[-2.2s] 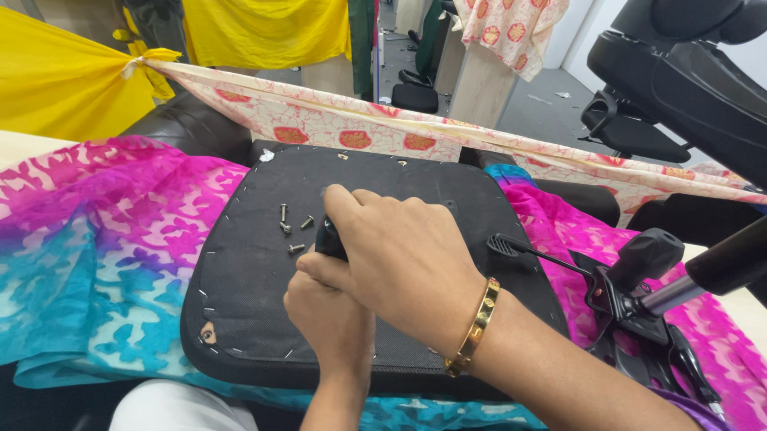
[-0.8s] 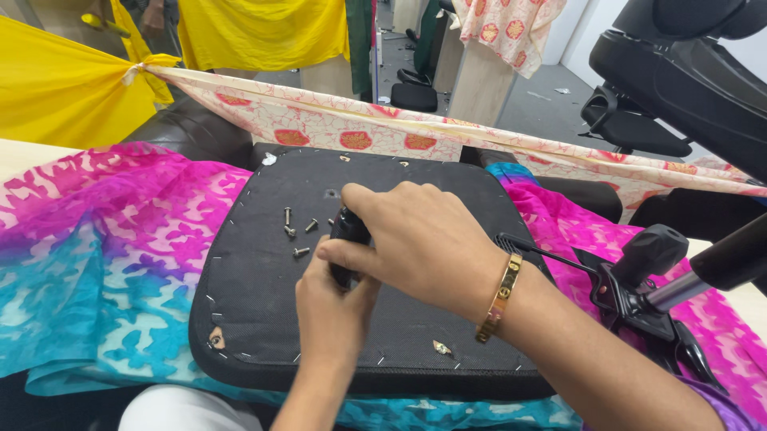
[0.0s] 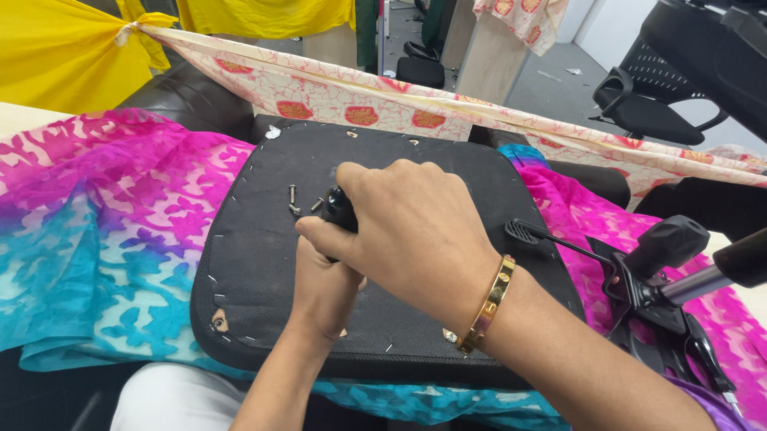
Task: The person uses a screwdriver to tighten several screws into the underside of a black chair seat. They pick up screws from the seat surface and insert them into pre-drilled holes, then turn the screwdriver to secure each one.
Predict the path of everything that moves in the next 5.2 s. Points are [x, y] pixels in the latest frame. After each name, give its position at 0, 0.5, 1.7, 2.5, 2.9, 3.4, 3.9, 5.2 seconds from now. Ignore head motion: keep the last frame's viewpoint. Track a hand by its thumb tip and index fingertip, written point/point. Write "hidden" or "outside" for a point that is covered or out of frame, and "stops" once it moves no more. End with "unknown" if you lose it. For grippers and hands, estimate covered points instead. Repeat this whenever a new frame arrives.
black-handled screwdriver: [338, 218] [338, 231] [419, 241] [440, 289] stops
left hand: [377, 227]/[374, 243] [372, 240]/[368, 258] [434, 268]/[404, 282] [241, 286]/[151, 288] [241, 279]/[200, 325] [245, 266]/[220, 318] [240, 279]/[204, 336] [237, 301]/[233, 370]
right hand: [305, 228]/[374, 218] [306, 253]/[332, 204] [412, 227]/[434, 228] [483, 337]/[494, 277] [558, 335]/[591, 323] [560, 316]/[578, 326] [551, 309]/[592, 318] [546, 287]/[567, 279]

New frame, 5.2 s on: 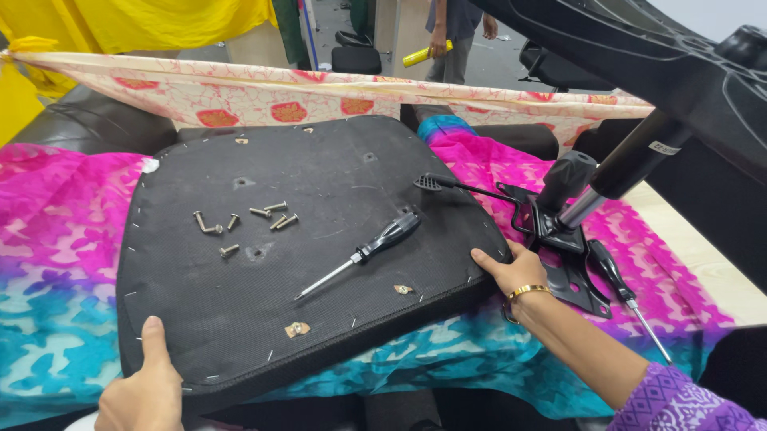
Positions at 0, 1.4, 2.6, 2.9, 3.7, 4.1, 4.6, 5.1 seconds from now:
black-handled screwdriver: [363, 254] [378, 246] [415, 240] [430, 240] [404, 256] [377, 257] [377, 255] [328, 280]
silver screw: [229, 250] [229, 250] [229, 250] [229, 250] [229, 250] [279, 249] [262, 279] [285, 281]
left hand: [154, 319]/[164, 390] [318, 305]/[280, 265] [271, 277]/[231, 249] [199, 280]/[188, 244] [256, 264]/[250, 244] [296, 254]/[292, 232] [270, 287]/[276, 272] [273, 274]/[266, 245]
right hand: [473, 254]/[495, 243] [381, 255]/[380, 234] [399, 246]/[410, 239] [426, 231]/[436, 224] [407, 232]/[409, 231] [375, 251]/[381, 249] [378, 250]/[393, 234] [366, 286]/[384, 245]

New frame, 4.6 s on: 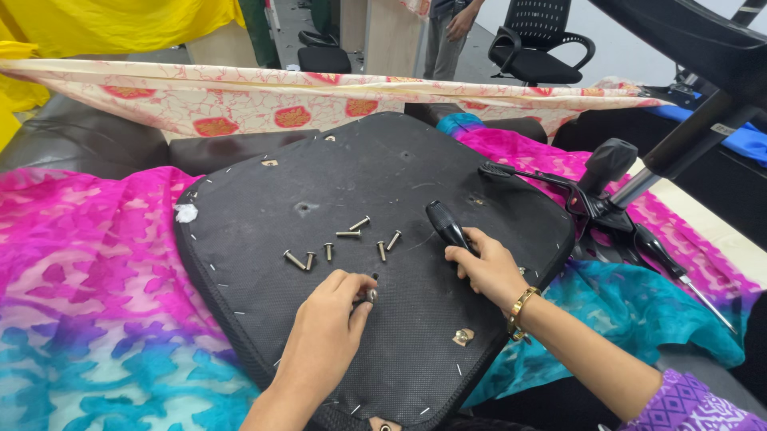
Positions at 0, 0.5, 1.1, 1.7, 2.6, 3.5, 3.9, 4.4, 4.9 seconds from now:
black chair seat: [369, 254] [369, 254] [368, 262] [360, 258] [328, 264] [329, 286] stops
black-handled screwdriver: [465, 254] [442, 284] [442, 284] [442, 284] [442, 284] [433, 265] [444, 260] [450, 259] [440, 256]
silver screw: [370, 295] [391, 293] [391, 293] [391, 293] [391, 293] [391, 293] [391, 293] [412, 344] [436, 399]
left hand: [373, 302]/[372, 287] [368, 289]/[350, 261] [258, 201]/[214, 195] [227, 213]/[184, 227] [170, 256]/[116, 270] [373, 359]/[365, 326] [389, 326]/[370, 285] [420, 334]/[418, 320] [438, 407]/[445, 392]
right hand: [449, 249]/[453, 233] [457, 285]/[464, 243] [524, 273]/[538, 287] [530, 268]/[531, 286] [504, 244]/[504, 255] [427, 265]/[425, 244] [452, 232]/[427, 235] [458, 233]/[434, 234] [447, 235]/[424, 235]

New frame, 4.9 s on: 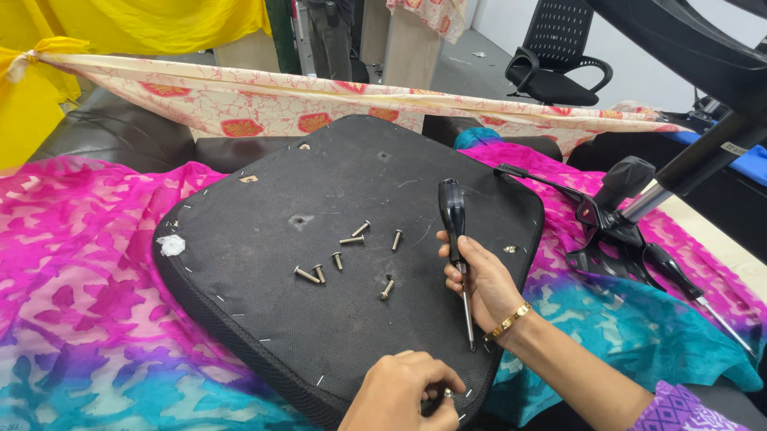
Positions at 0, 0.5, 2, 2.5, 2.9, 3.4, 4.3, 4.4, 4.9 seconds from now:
black-handled screwdriver: [458, 254] [458, 257] [455, 251] [481, 261] [481, 279] [486, 304] [477, 326] [484, 317] [500, 321]
silver screw: [447, 393] [453, 412] [449, 413] [437, 385] [449, 418] [449, 416] [447, 405] stops
left hand: [448, 401]/[455, 388] [453, 418]/[456, 407] [435, 411]/[447, 396] [432, 392]/[441, 375] [445, 427]/[451, 391] [447, 421]/[456, 406] [467, 414]/[449, 405] [465, 418]/[450, 407] [459, 417]/[454, 409]
right hand: [463, 237]/[440, 237] [464, 239]/[439, 239] [471, 241]/[431, 228] [500, 239]/[456, 229] [503, 255]/[452, 251] [509, 287]/[456, 281] [466, 363]/[456, 328] [469, 351]/[461, 320] [480, 358]/[479, 268]

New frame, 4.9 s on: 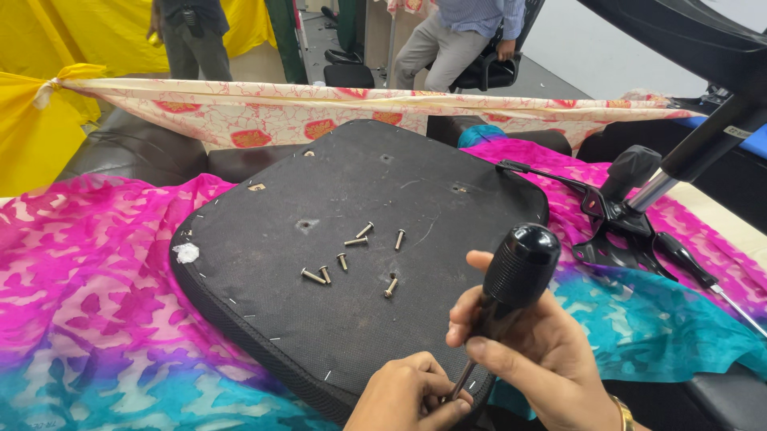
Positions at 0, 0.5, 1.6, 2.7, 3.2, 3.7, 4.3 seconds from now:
black-handled screwdriver: [495, 311] [500, 303] [487, 303] [464, 303] [494, 303] [478, 314] [484, 314]
left hand: [464, 408]/[460, 401] [462, 401]/[456, 395] [462, 398]/[454, 393] [464, 395]/[442, 397] [463, 397]/[452, 394] [456, 400]/[442, 400] [452, 401]/[460, 397]
right hand: [477, 348]/[476, 261] [493, 324]/[481, 266] [458, 338]/[474, 292] [475, 336]/[454, 279] [479, 338]/[454, 283] [457, 358]/[459, 299] [465, 357]/[464, 301]

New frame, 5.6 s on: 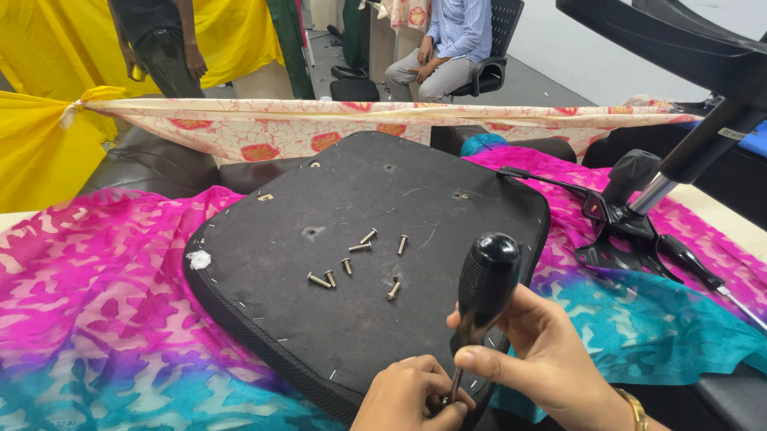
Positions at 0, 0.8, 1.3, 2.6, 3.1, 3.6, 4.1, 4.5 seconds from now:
black-handled screwdriver: [477, 314] [484, 309] [488, 311] [489, 307] [477, 319] [482, 309] [496, 305] [482, 313]
left hand: [459, 409]/[462, 406] [473, 402]/[451, 401] [472, 402]/[452, 401] [468, 408]/[458, 403] [468, 417]/[473, 399] [467, 417]/[473, 394] [465, 420]/[465, 398] [466, 423]/[467, 401]
right hand: [465, 362]/[463, 307] [470, 356]/[457, 307] [465, 351]/[457, 306] [480, 339]/[461, 297] [459, 365]/[463, 315] [481, 346]/[459, 293] [490, 339]/[461, 295] [477, 346]/[469, 299]

